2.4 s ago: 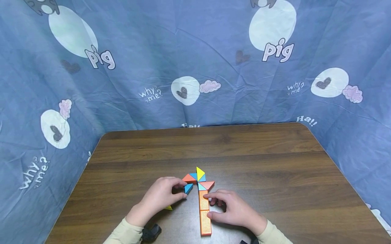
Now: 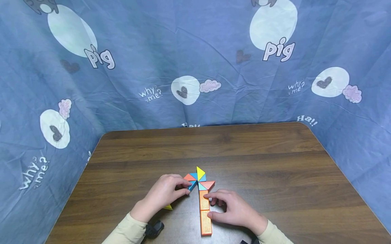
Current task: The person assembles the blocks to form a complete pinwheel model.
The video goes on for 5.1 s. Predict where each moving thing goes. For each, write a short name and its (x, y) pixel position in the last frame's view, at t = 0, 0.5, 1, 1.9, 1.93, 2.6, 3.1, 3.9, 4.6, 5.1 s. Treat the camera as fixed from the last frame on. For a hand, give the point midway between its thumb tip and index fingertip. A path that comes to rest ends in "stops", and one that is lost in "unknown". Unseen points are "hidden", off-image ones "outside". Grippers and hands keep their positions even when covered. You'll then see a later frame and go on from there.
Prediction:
yellow triangular block: (169, 207) (169, 207) (169, 207) (164, 202) (164, 202) (163, 202) (164, 200) (189, 193) (193, 194) (193, 193)
left hand: (186, 188) (175, 182) (161, 187) (163, 201) (163, 201) (161, 202) (161, 201) (183, 194) (188, 194) (187, 196)

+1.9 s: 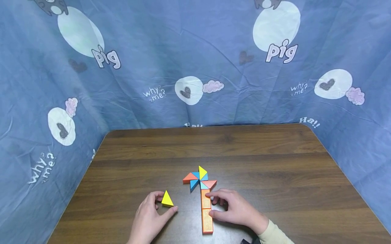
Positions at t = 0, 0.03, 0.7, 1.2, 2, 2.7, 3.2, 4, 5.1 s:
yellow triangular block: (167, 199) (167, 199) (166, 199) (167, 197) (192, 190) (195, 191) (195, 191) (196, 192) (198, 188)
left hand: (165, 199) (165, 199) (164, 200) (163, 199) (185, 193) (190, 193) stops

